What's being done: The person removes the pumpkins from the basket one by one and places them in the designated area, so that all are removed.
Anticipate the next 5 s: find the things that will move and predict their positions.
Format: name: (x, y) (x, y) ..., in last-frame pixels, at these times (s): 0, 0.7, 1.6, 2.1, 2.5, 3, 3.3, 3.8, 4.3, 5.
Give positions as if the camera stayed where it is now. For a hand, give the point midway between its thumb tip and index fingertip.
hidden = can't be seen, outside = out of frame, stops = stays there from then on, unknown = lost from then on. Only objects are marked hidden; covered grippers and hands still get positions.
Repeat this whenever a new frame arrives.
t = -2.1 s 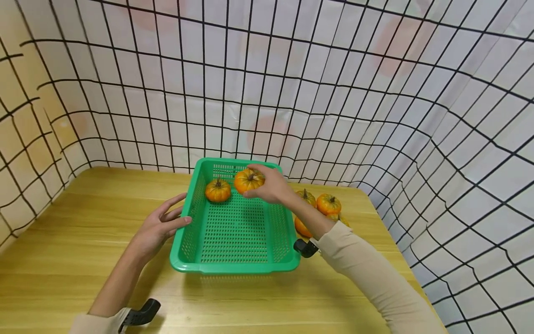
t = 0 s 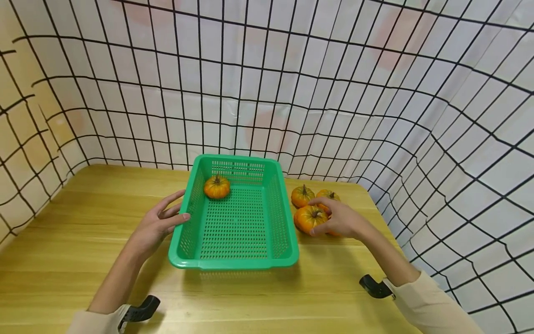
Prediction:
small orange pumpkin: (310, 219) (316, 239) stops
right hand: (312, 217) (317, 239) (317, 243) (316, 244) (316, 244) (318, 238) (316, 226) (303, 203) (280, 190) (244, 182)

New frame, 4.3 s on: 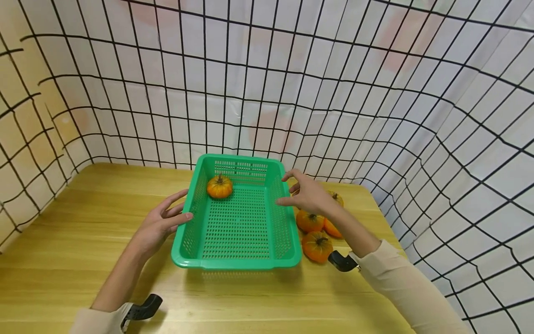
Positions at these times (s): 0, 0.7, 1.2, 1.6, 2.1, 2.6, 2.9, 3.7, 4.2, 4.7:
right hand: (283, 191) (247, 182) (231, 175) (229, 172) (227, 177) (227, 180) (225, 182) stops

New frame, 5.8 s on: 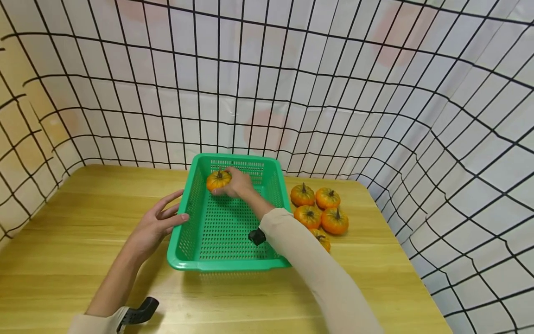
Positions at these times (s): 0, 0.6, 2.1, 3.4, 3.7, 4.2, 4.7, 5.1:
small orange pumpkin: (219, 181) (222, 173) (277, 180) (326, 207) (334, 215) (343, 226) (345, 239) (345, 246)
right hand: (224, 181) (227, 172) (280, 179) (328, 205) (336, 211) (346, 225) (348, 239) (349, 245)

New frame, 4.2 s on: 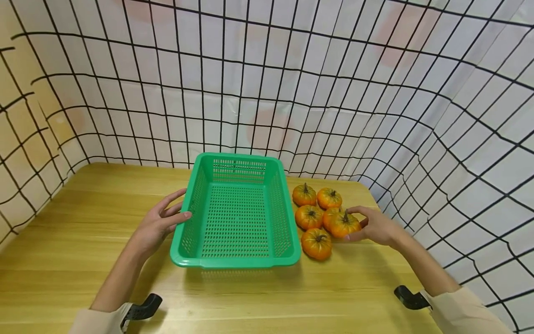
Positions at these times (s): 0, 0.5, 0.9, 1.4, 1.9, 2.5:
small orange pumpkin: (345, 225) (347, 239) (347, 246) stops
right hand: (347, 225) (350, 238) (350, 245) stops

